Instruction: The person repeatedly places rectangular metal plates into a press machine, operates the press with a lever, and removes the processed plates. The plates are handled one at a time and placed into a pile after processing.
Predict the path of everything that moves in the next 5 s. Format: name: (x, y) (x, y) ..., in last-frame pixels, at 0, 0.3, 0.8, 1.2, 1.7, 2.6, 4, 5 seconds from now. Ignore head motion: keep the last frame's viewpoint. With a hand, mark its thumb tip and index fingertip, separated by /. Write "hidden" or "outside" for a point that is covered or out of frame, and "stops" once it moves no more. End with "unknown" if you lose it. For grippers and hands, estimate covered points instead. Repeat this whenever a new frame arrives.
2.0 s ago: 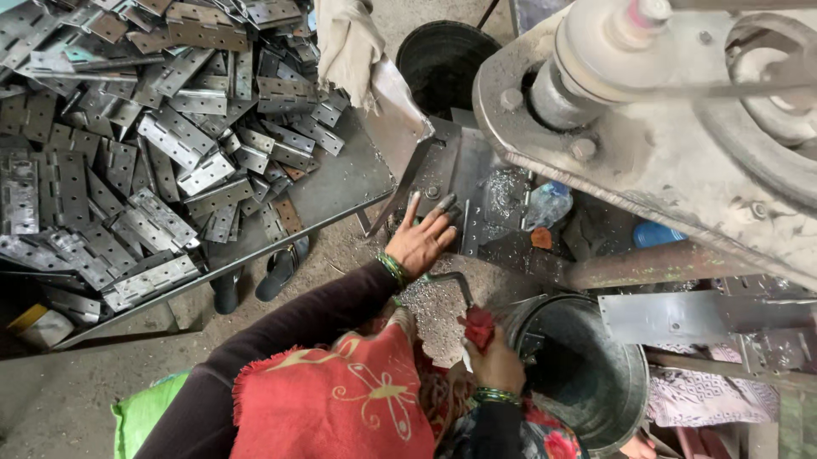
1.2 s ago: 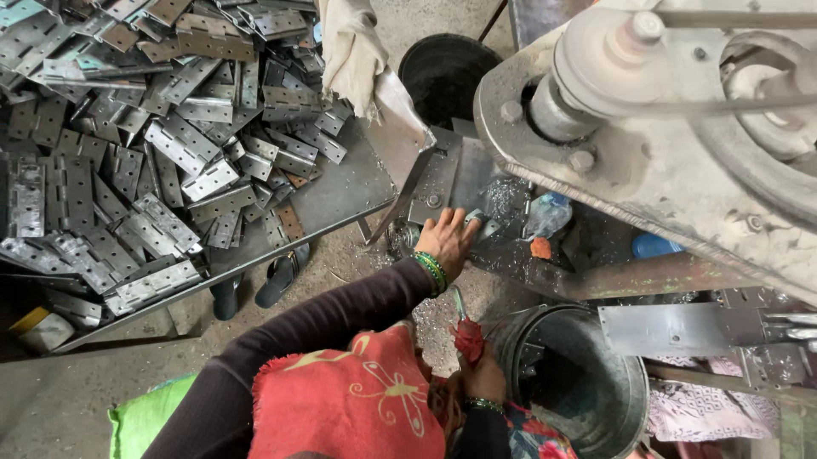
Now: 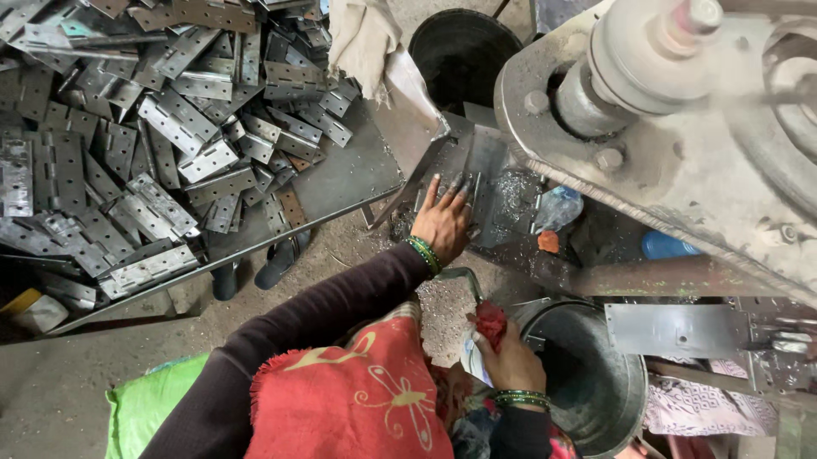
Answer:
bent metal lever with red cloth-wrapped handle: (486, 315) (474, 321) (473, 322) (486, 313) (483, 317) (483, 318) (471, 322) (487, 311)
steel hinge plate: (472, 201) (476, 202) (475, 200) (474, 197) (476, 189) (478, 188) (483, 171) (487, 161)
left hand: (467, 232)/(467, 205) (465, 230)/(466, 205) (461, 227)/(461, 212) (459, 224)/(461, 210) (460, 216)/(464, 204) (464, 218)/(465, 201) (462, 205)/(471, 185) (462, 205)/(469, 186)
right hand: (478, 339)/(511, 325) (460, 338)/(500, 320) (463, 339)/(495, 330) (481, 345)/(509, 331) (473, 343)/(499, 323) (474, 344)/(504, 327) (461, 340)/(487, 328) (477, 342)/(503, 326)

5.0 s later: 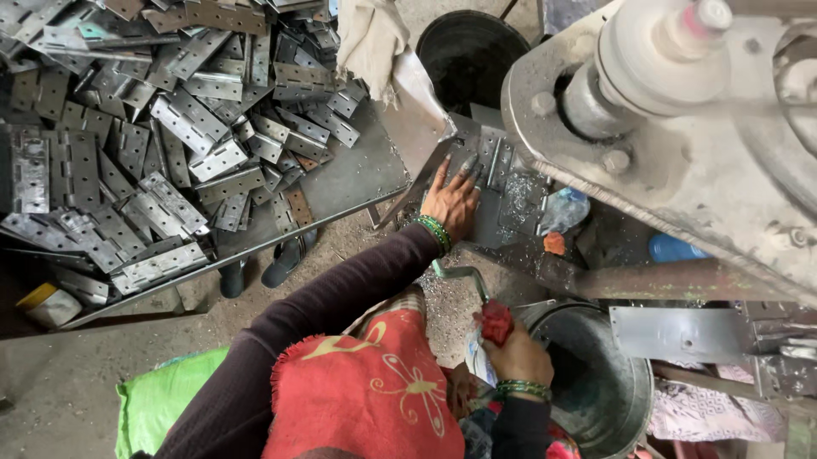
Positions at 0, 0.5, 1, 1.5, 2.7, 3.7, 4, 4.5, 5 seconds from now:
bent metal lever with red cloth-wrapped handle: (492, 312) (482, 318) (469, 314) (472, 315) (472, 320) (489, 318) (474, 324) (489, 317) (490, 316)
steel hinge plate: (303, 82) (303, 82) (303, 82) hidden (466, 197) (478, 203) (479, 200) (485, 189) (486, 181)
left hand: (468, 206)/(475, 188) (469, 211)/(476, 195) (433, 247)/(445, 227) (303, 84)/(289, 55) (470, 252)/(479, 225) (469, 221)/(468, 205) (467, 226)/(464, 216) (472, 216)/(473, 205) (466, 210)/(475, 190)
right hand: (481, 343)/(508, 328) (469, 345)/(484, 339) (453, 340)/(468, 342) (459, 342)/(474, 331) (460, 342)/(478, 333) (474, 347)/(494, 339) (462, 343)/(479, 337) (477, 348)/(499, 347) (479, 350)/(500, 343)

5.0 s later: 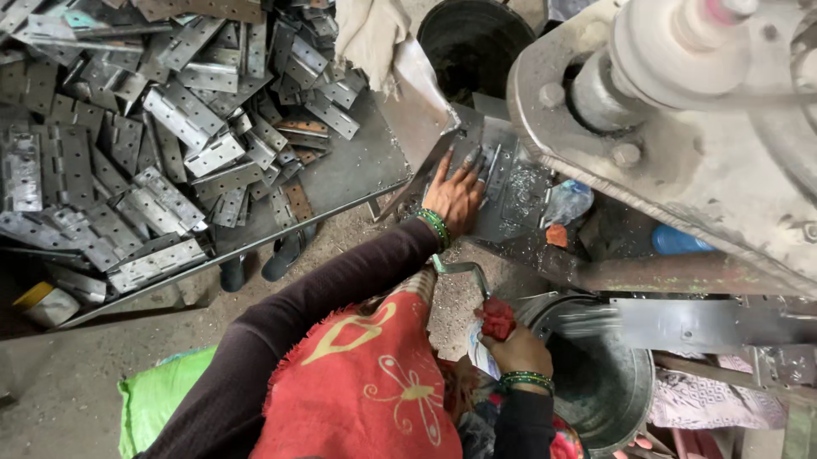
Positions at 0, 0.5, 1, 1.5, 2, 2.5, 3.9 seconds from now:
bent metal lever with red cloth-wrapped handle: (493, 309) (484, 313) (480, 317) (476, 317) (482, 311) (471, 310) (483, 314)
steel hinge plate: (489, 172) (490, 164) (492, 151) (492, 148) (480, 214) (498, 188) (481, 209)
left hand: (468, 202)/(478, 182) (468, 196)/(480, 175) (478, 181)/(486, 164) (480, 180)/(489, 162) (476, 249)/(479, 209) (489, 200)/(487, 181) (466, 240)/(471, 214)
right hand: (482, 342)/(502, 335) (467, 341)/(483, 333) (465, 334)/(482, 327) (460, 331)/(480, 331) (468, 335)/(485, 323) (461, 328)/(478, 315) (463, 337)/(491, 322)

